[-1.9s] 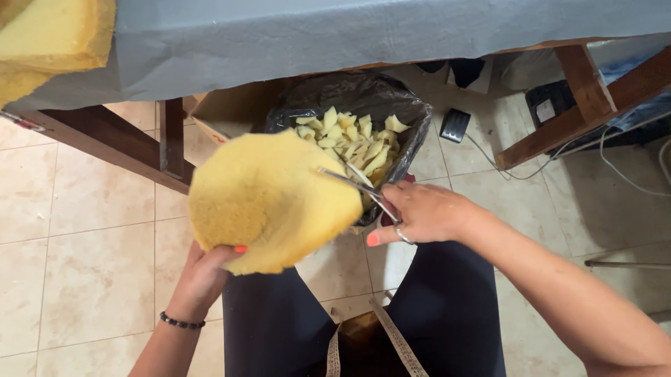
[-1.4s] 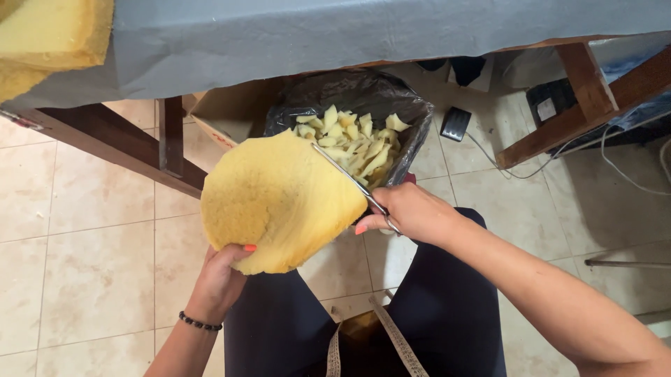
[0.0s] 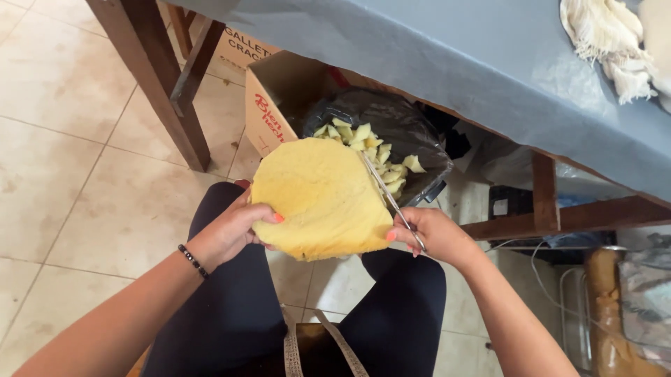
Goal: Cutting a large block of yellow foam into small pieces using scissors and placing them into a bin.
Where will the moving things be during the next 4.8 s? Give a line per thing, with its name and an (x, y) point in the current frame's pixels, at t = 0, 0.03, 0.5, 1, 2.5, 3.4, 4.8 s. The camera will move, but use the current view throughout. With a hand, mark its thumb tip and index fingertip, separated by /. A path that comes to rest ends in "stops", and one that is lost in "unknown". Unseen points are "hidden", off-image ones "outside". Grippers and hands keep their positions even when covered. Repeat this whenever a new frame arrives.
large yellow foam piece: (320, 199) (319, 198) (317, 200) (320, 201) (339, 226) stops
metal scissors: (393, 202) (395, 201) (380, 189) (400, 187) (388, 199) (388, 191) (386, 198)
left hand: (284, 214)/(285, 192) (283, 213)/(284, 192) (285, 215)/(281, 195) (282, 210)/(282, 189) (304, 220)/(309, 200) (305, 201)/(295, 172) (324, 202)/(311, 158)
right hand: (386, 235)/(400, 236) (389, 233)/(402, 234) (372, 226)/(400, 213) (396, 221)/(406, 219) (385, 245)/(413, 224) (380, 233)/(406, 210) (378, 232)/(406, 225)

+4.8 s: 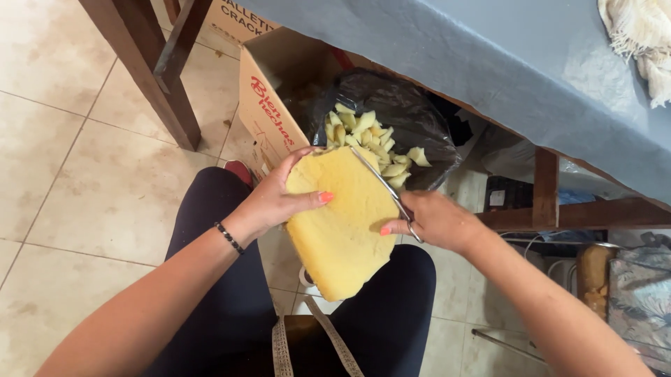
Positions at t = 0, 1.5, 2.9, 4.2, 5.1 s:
large yellow foam piece: (340, 218) (343, 219) (371, 193) (307, 179) (313, 185)
metal scissors: (391, 193) (400, 187) (456, 243) (370, 225) (383, 218)
left hand: (326, 197)/(313, 147) (338, 196)/(333, 143) (346, 292)/(359, 275) (324, 228)/(309, 187) (322, 228)/(314, 197)
right hand: (381, 229)/(410, 221) (392, 232)/(416, 202) (409, 237)/(410, 223) (345, 251)/(359, 264) (362, 250)/(382, 257)

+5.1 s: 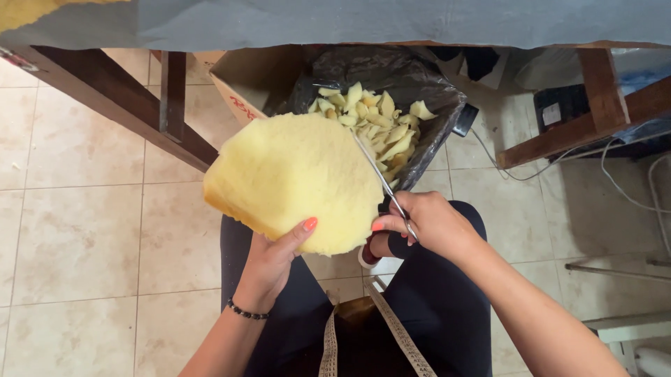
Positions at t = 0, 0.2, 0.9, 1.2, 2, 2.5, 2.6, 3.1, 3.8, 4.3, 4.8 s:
large yellow foam piece: (298, 181) (296, 180) (317, 192) (311, 190) (328, 194) (332, 199) (334, 202) (327, 194) (343, 196) (346, 201) (339, 197)
metal scissors: (386, 186) (394, 185) (398, 189) (416, 182) (400, 176) (407, 175) (403, 173) (402, 167) (407, 159) (409, 157) (426, 150)
left hand: (315, 218)/(307, 190) (311, 218)/(305, 193) (325, 228)/(324, 203) (308, 213)/(312, 199) (308, 200)/(316, 188) (315, 202)/(311, 183) (323, 210)/(326, 189) (310, 201)/(314, 186) (323, 204)/(323, 185) (310, 191)/(320, 183) (306, 178)/(297, 155)
right hand: (374, 225)/(399, 225) (385, 221)/(405, 221) (391, 226)/(417, 221) (409, 217)/(434, 210) (395, 213)/(425, 207) (402, 222)/(431, 198) (398, 226)/(430, 194) (401, 204)/(422, 203) (403, 193)/(427, 188) (410, 204)/(433, 175) (427, 191)/(448, 176)

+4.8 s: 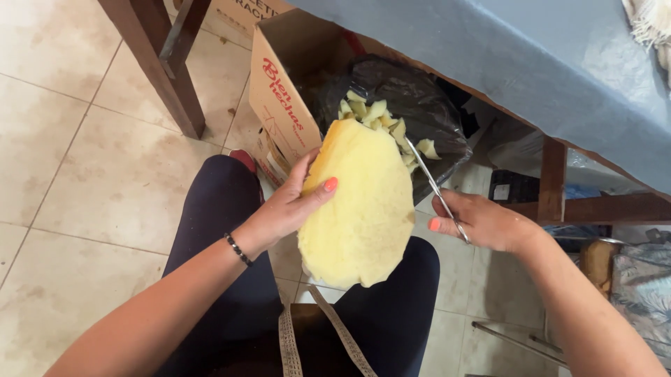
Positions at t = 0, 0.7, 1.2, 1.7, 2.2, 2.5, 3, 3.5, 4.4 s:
large yellow foam piece: (356, 203) (359, 210) (357, 214) (352, 217) (348, 218) (333, 215) (331, 206) (322, 195) (384, 196)
metal scissors: (435, 188) (421, 189) (414, 188) (429, 190) (416, 196) (421, 197) (414, 190) (406, 187) (446, 243)
left hand: (340, 174)/(324, 147) (352, 179)/(342, 151) (354, 184)/(346, 152) (355, 186)/(351, 157) (361, 184)/(355, 154) (352, 182)/(351, 157) (353, 182)/(374, 161) (354, 163)/(363, 156) (385, 263)/(387, 264)
right hand: (427, 225)/(443, 218) (416, 224)/(431, 222) (398, 222)/(428, 217) (417, 221)/(439, 216) (406, 229)/(434, 226) (414, 233)/(435, 232) (408, 243)/(427, 198) (407, 225)/(430, 213) (433, 264)/(402, 264)

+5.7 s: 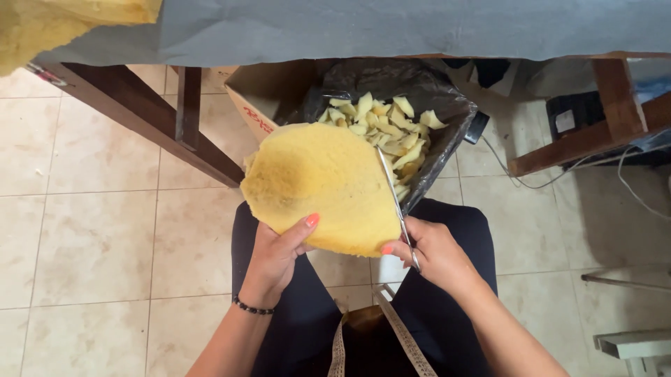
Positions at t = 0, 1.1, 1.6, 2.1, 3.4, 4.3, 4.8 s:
large yellow foam piece: (322, 190) (327, 194) (338, 210) (335, 206) (356, 226) (352, 231) (349, 230)
metal scissors: (398, 212) (401, 206) (402, 201) (407, 199) (401, 191) (403, 202) (407, 199)
left hand: (318, 218)/(309, 195) (322, 218)/(310, 196) (328, 231)/(329, 209) (326, 220)/(318, 199) (351, 238)/(348, 212) (334, 227)/(339, 201) (332, 215)/(328, 189)
right hand: (383, 246)/(401, 250) (389, 242)/(405, 245) (392, 250)/(426, 232) (403, 235)/(423, 234) (394, 241)/(426, 214) (397, 248)/(427, 223) (406, 238)/(429, 234)

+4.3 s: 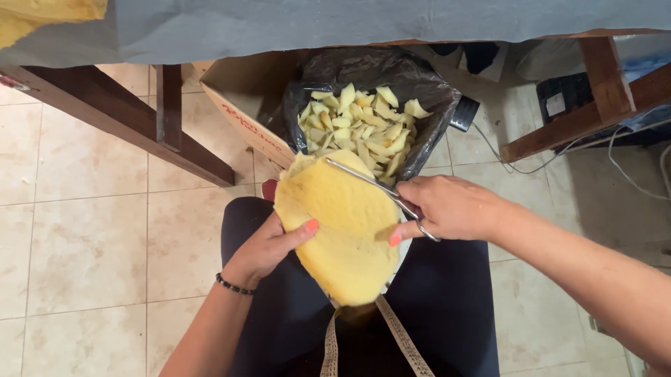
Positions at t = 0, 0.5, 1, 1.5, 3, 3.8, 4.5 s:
large yellow foam piece: (340, 224) (337, 223) (332, 214) (327, 204) (312, 190) (310, 188) (294, 174)
metal scissors: (390, 193) (394, 189) (394, 193) (401, 190) (387, 196) (392, 209) (390, 209)
left hand: (320, 220)/(325, 194) (317, 209)/(314, 183) (309, 205)/(307, 181) (302, 193)/(299, 176) (294, 191)/(284, 174) (293, 192)/(278, 171) (277, 183)/(265, 167)
right hand: (385, 239)/(415, 213) (394, 228)/(418, 223) (388, 244)/(417, 217) (398, 226)/(420, 222) (381, 243)/(410, 224) (381, 256)/(405, 232) (384, 253)/(405, 237)

